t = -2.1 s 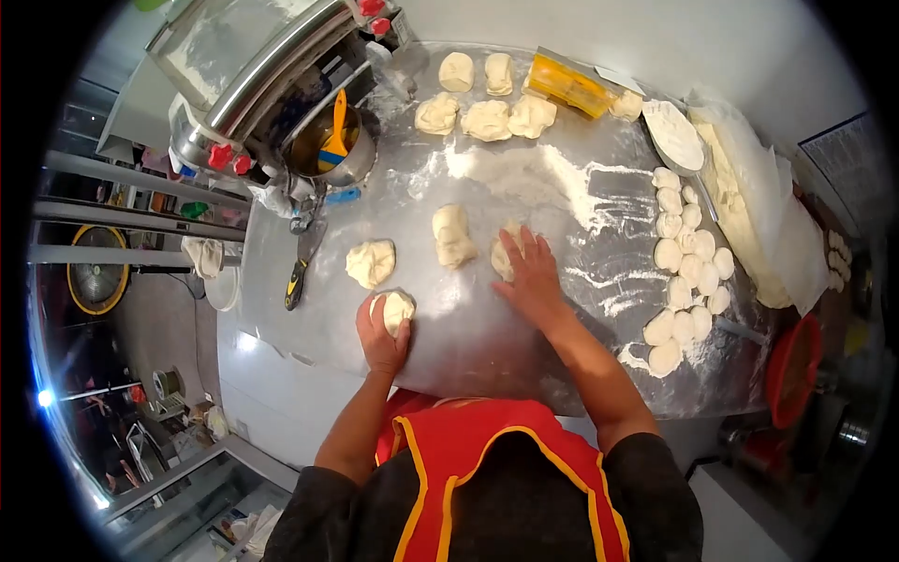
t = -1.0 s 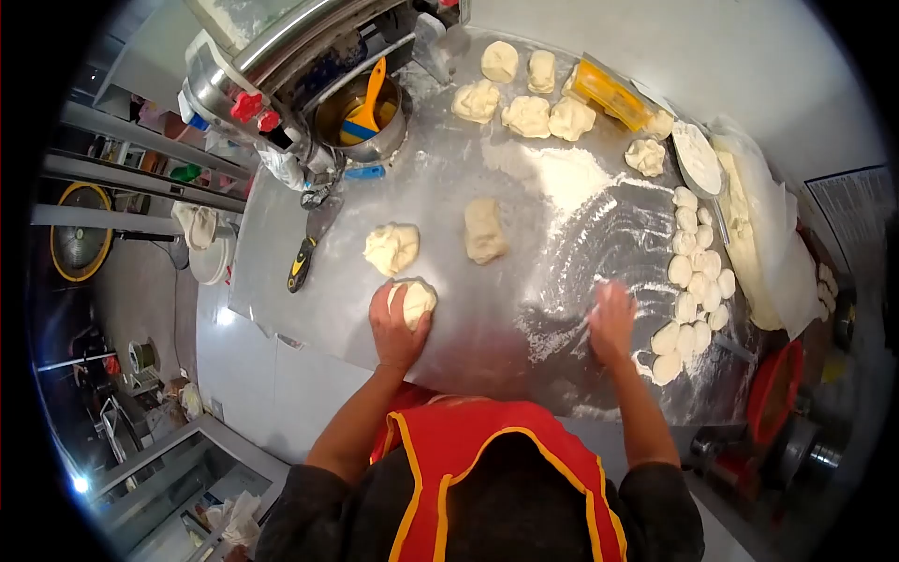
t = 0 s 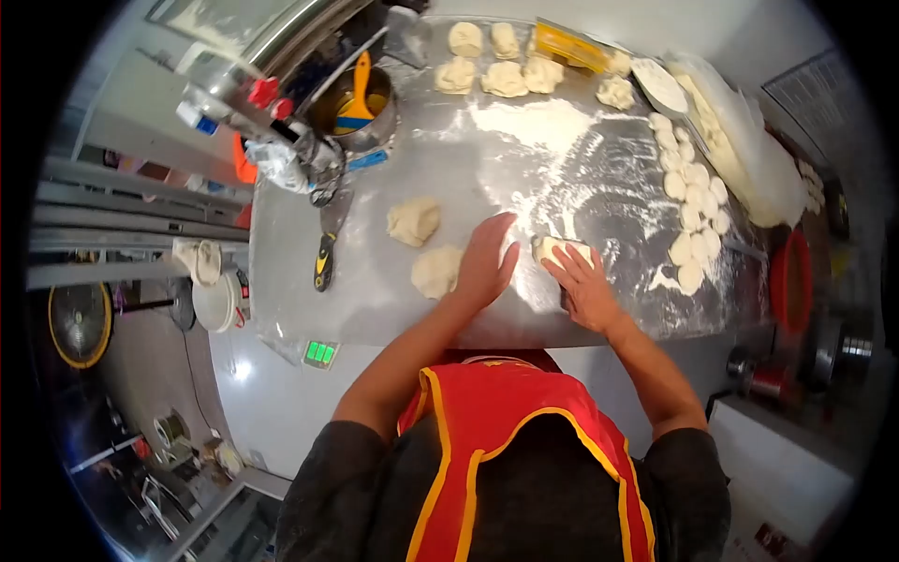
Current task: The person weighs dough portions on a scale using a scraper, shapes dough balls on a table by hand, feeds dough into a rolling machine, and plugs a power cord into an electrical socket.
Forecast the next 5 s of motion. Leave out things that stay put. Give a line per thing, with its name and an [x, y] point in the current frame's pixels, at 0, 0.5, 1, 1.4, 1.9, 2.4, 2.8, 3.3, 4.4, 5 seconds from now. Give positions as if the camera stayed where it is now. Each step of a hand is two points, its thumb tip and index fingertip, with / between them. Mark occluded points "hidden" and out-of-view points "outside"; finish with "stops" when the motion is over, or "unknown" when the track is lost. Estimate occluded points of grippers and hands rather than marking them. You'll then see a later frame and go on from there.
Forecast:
oblong dough piece: [562, 253] [562, 230] [556, 229] [557, 234] [553, 212] [496, 211] [458, 182] stops
round dough piece: [413, 221] [413, 221] [413, 221] [413, 221] [413, 221] [417, 221] [549, 247] [558, 223] [558, 233] [566, 203]
left hand: [516, 247]/[510, 219] [565, 238]/[559, 209] [542, 230]/[534, 213] [538, 251]/[542, 234] [558, 218]/[555, 190] [435, 221]/[398, 195] [550, 245]/[546, 225] [568, 222]/[559, 204] [569, 262]/[567, 243] [583, 211]/[577, 192]
right hand: [568, 285]/[550, 263] [568, 236]/[579, 210] [577, 227]/[584, 209] [588, 254]/[585, 241] [556, 216]/[564, 190] [504, 202]/[507, 179] [571, 228]/[570, 210] [541, 224]/[551, 198] [565, 249]/[572, 213] [560, 198]/[559, 179]

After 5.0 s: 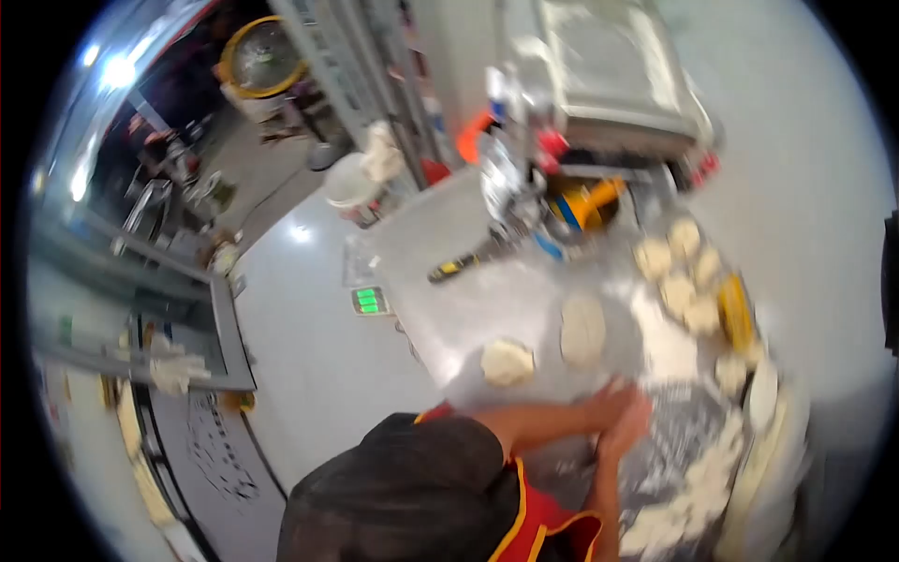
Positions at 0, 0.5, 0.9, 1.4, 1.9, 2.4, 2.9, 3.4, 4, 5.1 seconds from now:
lumpy dough piece: [730, 374] [730, 374] [730, 374] [730, 374] [730, 374] [730, 374] [730, 374] [731, 371] [725, 405] [706, 465]
round dough piece: [624, 413] [590, 388] stops
round dough piece: [507, 361] [513, 364] [557, 426] [609, 475] [637, 457] [625, 458] [626, 438] [586, 455] stops
left hand: [627, 429]/[637, 414] [512, 371]/[514, 337] [553, 439]/[562, 427] [605, 480]/[620, 467] [638, 459]/[653, 447] [608, 463]/[623, 449] [621, 445]/[643, 428] [642, 362]/[645, 338] [660, 319]/[668, 313] [722, 382]/[723, 374]
right hand: [624, 406]/[637, 394] [601, 394]/[613, 392] [581, 449]/[586, 435] [611, 484]/[630, 474] [642, 460]/[657, 454] [621, 472]/[628, 462] [626, 439]/[648, 428] [725, 371]/[753, 374] [728, 403]/[735, 392] [712, 468]/[721, 454]

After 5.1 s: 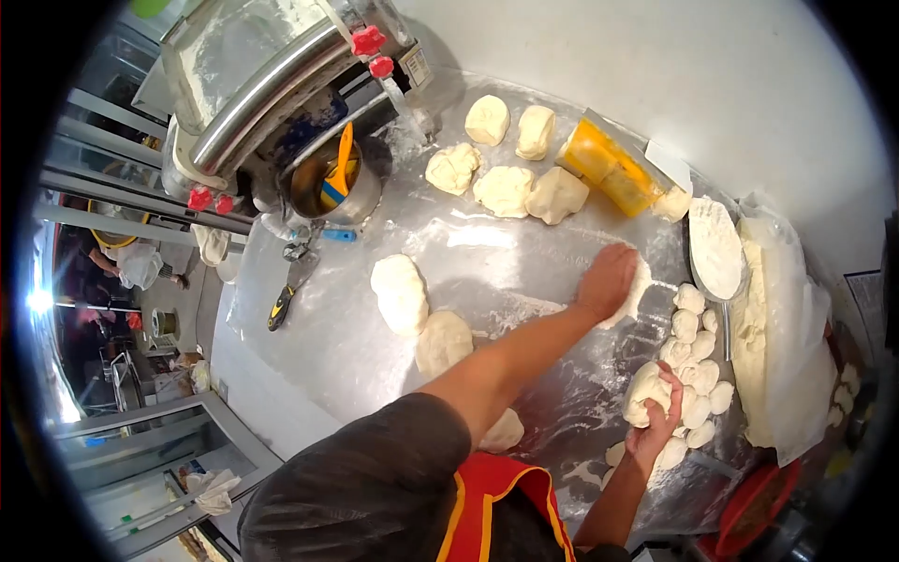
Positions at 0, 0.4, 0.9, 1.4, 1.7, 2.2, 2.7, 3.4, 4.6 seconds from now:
lumpy dough piece: [648, 393] [634, 392] [544, 344] [524, 351] [536, 314] [527, 378] [526, 375] [522, 351] [518, 335]
left hand: [633, 266]/[633, 252] [542, 231]/[545, 189] [498, 222]/[514, 189] [528, 341]/[533, 327] [535, 310]/[535, 299] [520, 378]/[522, 353] [518, 385]/[520, 344] [531, 359]/[539, 329] [404, 349]/[386, 312]
right hand: [651, 402]/[664, 373] [637, 402]/[649, 371] [545, 358]/[548, 321] [527, 350]/[539, 328] [541, 310]/[549, 296] [552, 333]/[556, 299] [612, 269]/[618, 237] [522, 356]/[541, 327] [515, 344]/[538, 316]

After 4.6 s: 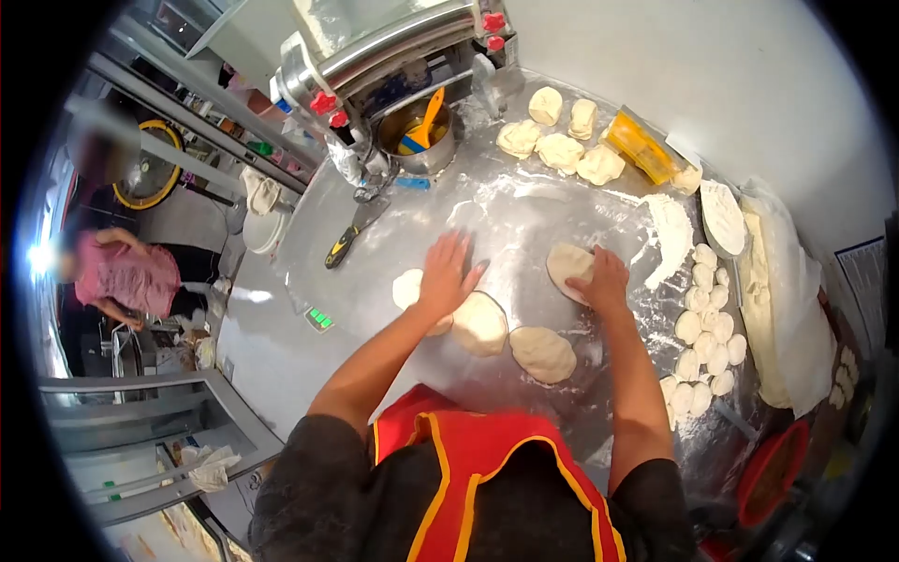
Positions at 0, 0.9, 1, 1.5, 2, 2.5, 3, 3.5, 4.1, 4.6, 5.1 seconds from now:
lumpy dough piece: [573, 271] [563, 285] [551, 271] outside [352, 9] [352, 9] [352, 7] [360, 12] stops
left hand: [481, 270]/[468, 236] [559, 280]/[567, 268] [543, 262]/[552, 253] outside [567, 265]/[568, 227] [469, 186]/[465, 163] [347, 20]/[354, 7] [349, 28]/[362, 19] [351, 15]/[358, 6] [424, 173]/[440, 160] [501, 276]/[537, 286]
right hand: [573, 275]/[592, 251] [566, 295]/[578, 277] [556, 281]/[568, 263] [531, 291]/[549, 272] [554, 328]/[562, 316] [547, 325]/[551, 321] [480, 296]/[483, 292] [356, 219]/[359, 204] [376, 223]/[379, 209] [480, 218]/[472, 218] [534, 293]/[553, 274]

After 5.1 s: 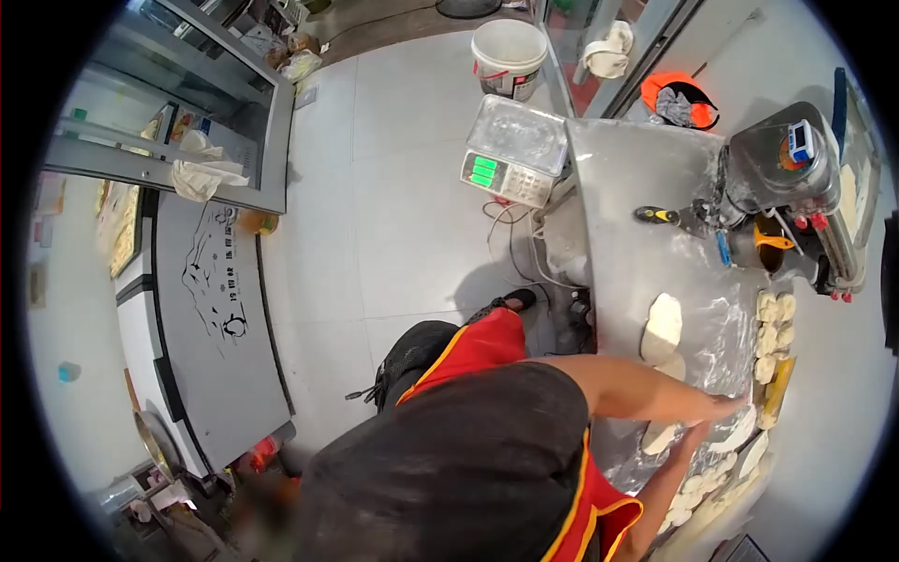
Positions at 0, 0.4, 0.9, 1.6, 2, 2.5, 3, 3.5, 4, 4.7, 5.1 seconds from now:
red and white socket box with cord: hidden hidden hidden hidden [520, 258] [509, 264] [465, 236] [492, 221] [497, 254] [504, 252] [477, 237]
grey plug with cord: hidden hidden hidden hidden hidden hidden hidden hidden [510, 294] [516, 273] [483, 250]
left hand: [739, 405]/[721, 412] [576, 374]/[570, 378] [443, 249]/[446, 256] [478, 276]/[482, 276] [476, 277]/[478, 277] [478, 283]/[479, 276] [472, 267]/[472, 280] [469, 259]/[476, 266] [452, 276]/[459, 287] [438, 277]/[450, 279] [444, 235]/[464, 216]
right hand: [710, 408]/[714, 403] [609, 378]/[620, 364] [516, 317]/[518, 317] [531, 299]/[531, 301] [517, 291]/[516, 294] [483, 301]/[483, 306] [463, 301]/[467, 300] [448, 323]/[457, 317] [498, 291]/[502, 280] [515, 278]/[518, 277] [487, 250]/[493, 246]

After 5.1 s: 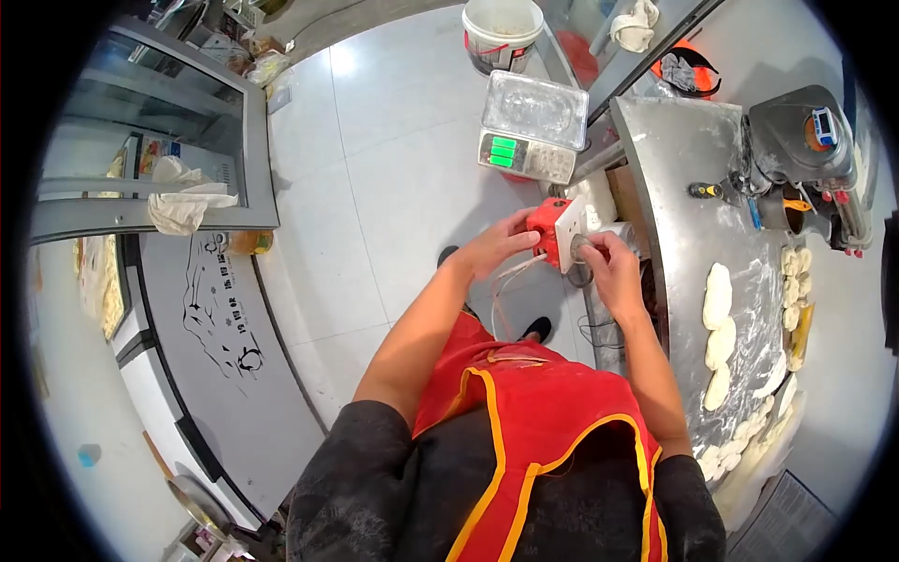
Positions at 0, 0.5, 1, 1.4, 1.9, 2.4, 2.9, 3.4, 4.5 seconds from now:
red and white socket box with cord: [558, 232] [556, 225] [550, 229] [530, 217] [436, 151] [368, 157] [500, 116] [703, 112] [742, 142]
grey plug with cord: [580, 249] [584, 243] [583, 238] [572, 225] [589, 212] hidden hidden hidden hidden
black plug with cord: hidden hidden hidden hidden hidden hidden hidden [751, 176] [761, 156]
left hand: [541, 237]/[544, 210] [544, 220]/[552, 197] [543, 214]/[546, 202] [513, 196]/[512, 189] [425, 136]/[432, 132] [347, 139]/[366, 150] [463, 87]/[494, 99] [698, 82]/[704, 96] [740, 118]/[744, 134]
right hand: [586, 249]/[590, 243] [591, 241]/[594, 236] [589, 236]/[588, 234] [590, 222]/[589, 221] [587, 212]/[593, 217] [590, 199]/[590, 205] [567, 172]/[588, 157] [718, 207]/[729, 198] [764, 166]/[765, 161]

